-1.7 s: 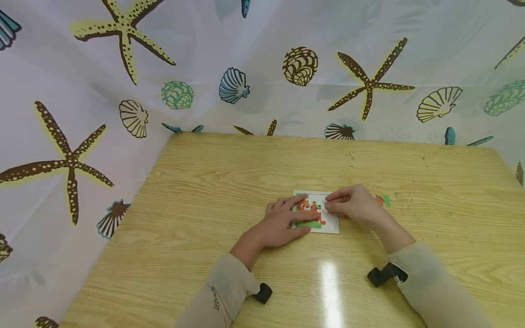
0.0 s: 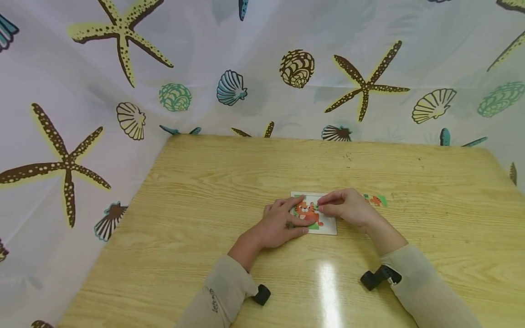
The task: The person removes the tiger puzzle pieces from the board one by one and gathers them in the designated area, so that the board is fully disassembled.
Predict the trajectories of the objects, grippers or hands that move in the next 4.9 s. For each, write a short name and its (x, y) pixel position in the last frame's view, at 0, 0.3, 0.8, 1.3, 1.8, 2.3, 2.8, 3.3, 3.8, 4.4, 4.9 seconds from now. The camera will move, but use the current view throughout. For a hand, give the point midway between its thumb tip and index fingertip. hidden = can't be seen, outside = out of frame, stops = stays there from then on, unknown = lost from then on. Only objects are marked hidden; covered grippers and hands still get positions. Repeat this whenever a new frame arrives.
orange tiger puzzle piece: (312, 211) (312, 211) (312, 211) (312, 211) (313, 210) (315, 209) (320, 207) (326, 207) (331, 208) (340, 209) (349, 208)
right hand: (300, 201) (299, 201) (300, 201) (298, 202) (299, 201) (301, 196) (305, 197) (311, 198) (317, 198) (324, 200) (331, 200)

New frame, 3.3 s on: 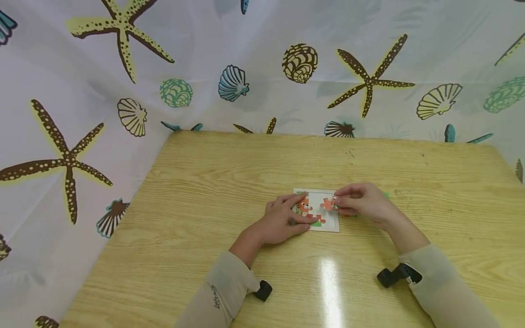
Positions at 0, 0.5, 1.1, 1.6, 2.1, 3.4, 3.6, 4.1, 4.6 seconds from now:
orange tiger puzzle piece: (329, 204) (334, 205) (343, 206) (351, 206) (362, 205) (370, 208) stops
right hand: (314, 195) (319, 196) (326, 197) (334, 197) (344, 197) (351, 201) stops

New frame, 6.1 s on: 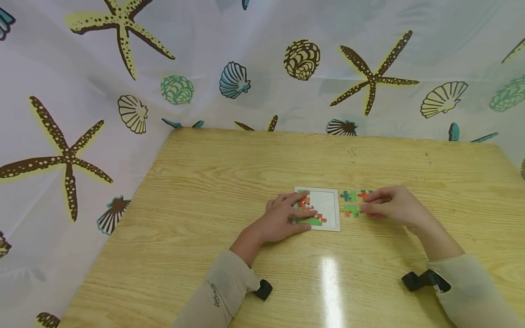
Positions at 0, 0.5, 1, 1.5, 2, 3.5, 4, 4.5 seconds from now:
right hand: (339, 201) (327, 203) (316, 206) (308, 206) (306, 209) stops

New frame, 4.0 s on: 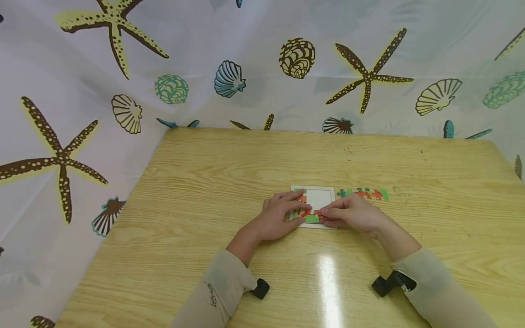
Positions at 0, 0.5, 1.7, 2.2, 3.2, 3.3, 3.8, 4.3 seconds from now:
green and orange edge puzzle piece: (313, 217) (317, 216) (333, 211) (344, 207) (361, 202) (363, 201) (373, 199) (381, 200)
right hand: (303, 208) (304, 209) (318, 202) (326, 199) (342, 195) (344, 194) (350, 191) (358, 193)

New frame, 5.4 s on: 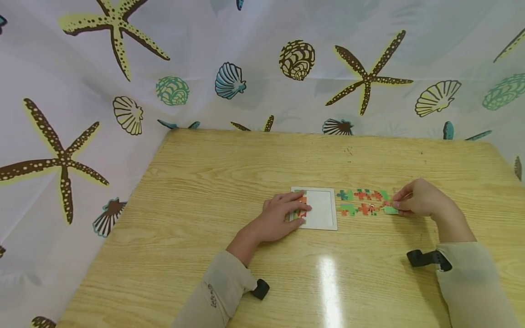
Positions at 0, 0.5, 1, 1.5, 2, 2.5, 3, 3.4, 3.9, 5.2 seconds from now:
right hand: (366, 201) (367, 202) (362, 198) (348, 197) (331, 197) (315, 194) (303, 193) (294, 194) (289, 192) (287, 186)

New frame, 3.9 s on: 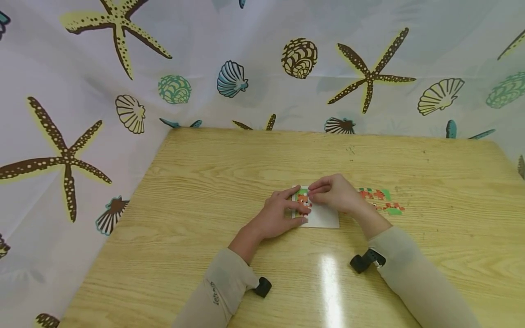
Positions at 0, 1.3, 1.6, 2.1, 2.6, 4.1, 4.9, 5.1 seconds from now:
green and orange corner puzzle piece: (303, 194) (304, 192) (308, 188) (312, 192) (319, 195) (330, 205) (339, 209) (342, 210)
right hand: (291, 191) (289, 184) (291, 182) (295, 186) (300, 188) (314, 198) (323, 202) (325, 203)

